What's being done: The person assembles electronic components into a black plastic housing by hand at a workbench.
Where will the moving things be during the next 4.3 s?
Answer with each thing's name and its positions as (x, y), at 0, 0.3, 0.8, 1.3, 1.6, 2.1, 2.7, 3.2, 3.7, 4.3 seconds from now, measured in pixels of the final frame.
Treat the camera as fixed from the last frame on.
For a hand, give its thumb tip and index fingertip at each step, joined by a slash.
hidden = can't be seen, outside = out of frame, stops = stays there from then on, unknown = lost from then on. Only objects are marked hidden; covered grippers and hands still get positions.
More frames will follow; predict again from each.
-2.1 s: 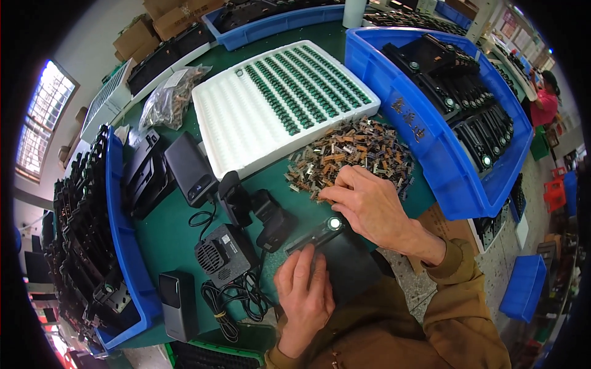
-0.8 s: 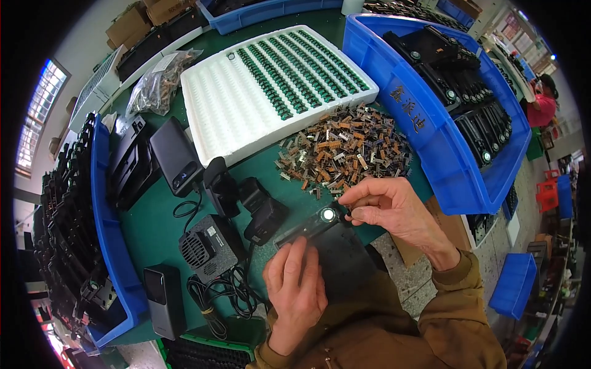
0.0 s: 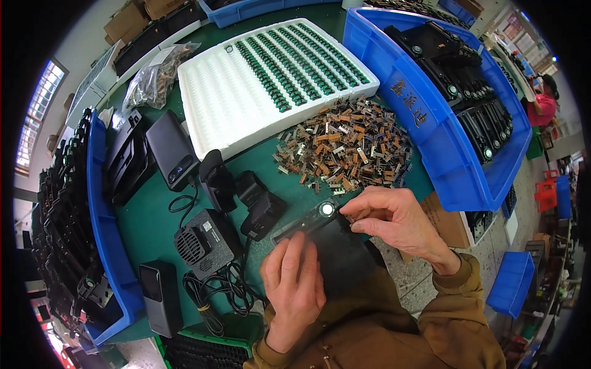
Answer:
black plastic housing plate: (332, 249) (333, 249) (332, 249) (331, 248) (331, 249) (331, 248) (333, 251) (333, 251) (408, 221) (497, 134)
small brown slide switch: (345, 217) (348, 224) (350, 235) (351, 237) (350, 237) (349, 237) (350, 238) (353, 236) (441, 213) (513, 151)
left hand: (313, 267)/(310, 246) (314, 266)/(311, 246) (315, 267)/(311, 246) (315, 266)/(310, 246) (312, 265)/(311, 246) (311, 265)/(311, 246) (312, 267)/(311, 246) (316, 270)/(300, 240) (319, 293)/(287, 246) (317, 277)/(300, 247)
right hand: (355, 226)/(343, 212) (357, 233)/(348, 219) (354, 245)/(353, 235) (357, 245)/(354, 235) (358, 241)/(353, 234) (361, 242)/(357, 232) (340, 221)/(328, 199) (345, 220)/(329, 201) (438, 186)/(439, 158) (519, 141)/(523, 130)

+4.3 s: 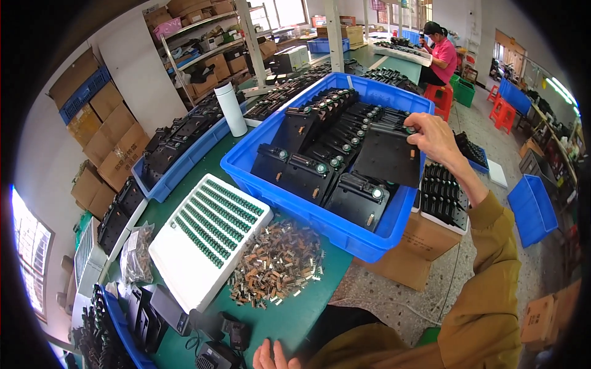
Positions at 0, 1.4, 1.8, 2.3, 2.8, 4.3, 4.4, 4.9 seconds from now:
black plastic housing plate: (389, 155) (272, 159) (267, 162) (268, 164) (255, 170) hidden hidden hidden
small brown slide switch: (412, 153) (283, 162) (276, 172) (280, 175) hidden hidden hidden hidden
black plastic housing plate: hidden hidden hidden hidden hidden (121, 277) (147, 289) (301, 321)
left hand: (293, 358)/(277, 343) (299, 358)/(283, 348) (299, 358)/(284, 348) (300, 357)/(286, 348) (314, 351)/(294, 342) (316, 341)/(293, 335) (311, 342)/(288, 335) (285, 357)/(271, 342)
right hand: (410, 140)/(408, 126) (291, 145)/(292, 133) (283, 155)/(285, 144) (284, 160)/(283, 147) (264, 157)/(258, 144) (129, 256)/(130, 252) (154, 263)/(155, 258) (308, 289)/(298, 284)

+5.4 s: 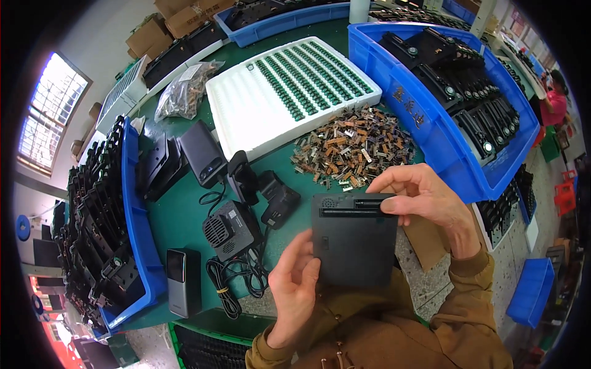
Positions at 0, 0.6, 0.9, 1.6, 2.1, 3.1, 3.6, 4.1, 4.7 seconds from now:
black plastic housing plate: (355, 240) (338, 263) (345, 246) (333, 245) (334, 242) (336, 239) (340, 237) (341, 238) (335, 238)
small round green and silver component: (250, 67) (250, 67) (250, 67) (250, 67) (250, 67) (250, 67) (256, 65) (259, 58) (311, 128)
left hand: (317, 261)/(305, 232) (347, 285)/(351, 258) (311, 277)/(308, 253) (328, 267)/(325, 245) (330, 270)/(325, 247) (341, 262)/(328, 239) (344, 263)/(333, 244) (346, 265)/(335, 246) (338, 257)/(324, 236)
right hand: (385, 205)/(370, 194) (350, 246)/(327, 212) (353, 230)/(330, 201) (334, 224)/(318, 206) (343, 211)/(333, 194) (289, 86)/(285, 79) (262, 65)/(256, 66) (261, 59)/(260, 56) (321, 137)/(305, 117)

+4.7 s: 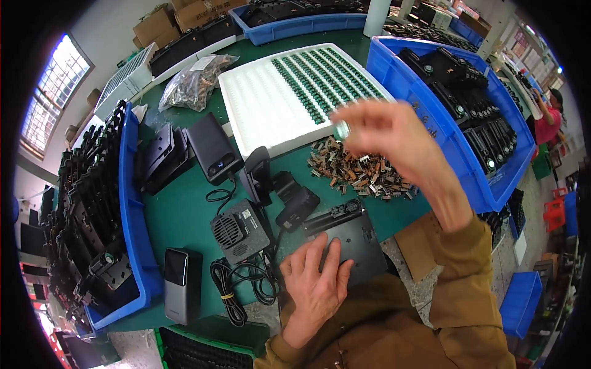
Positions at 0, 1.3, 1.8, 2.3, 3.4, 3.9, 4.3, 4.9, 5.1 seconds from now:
small round green and silver component: (341, 131) (354, 208) (354, 206) (353, 206) (355, 206) (354, 208) stops
right hand: (348, 142)/(331, 120) (359, 218)/(352, 201) (362, 210)/(353, 204) (363, 210)/(356, 203) (365, 208)/(360, 202) (396, 202)/(393, 194) (355, 196)/(347, 188) (356, 193)/(350, 189) (357, 193)/(354, 187)

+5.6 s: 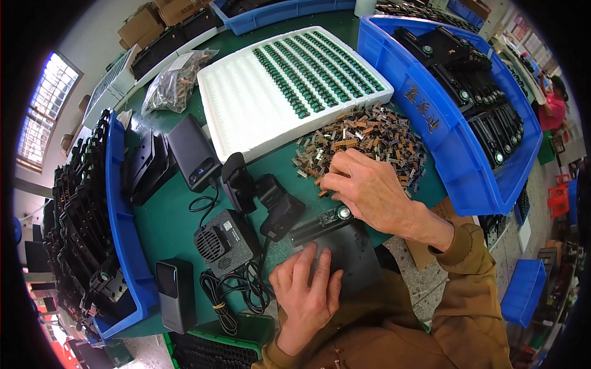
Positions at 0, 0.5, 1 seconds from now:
small brown slide switch: hidden (317, 183) (351, 194)
right hand: (337, 195)/(330, 188) (338, 197)/(326, 192) (359, 198)/(352, 188)

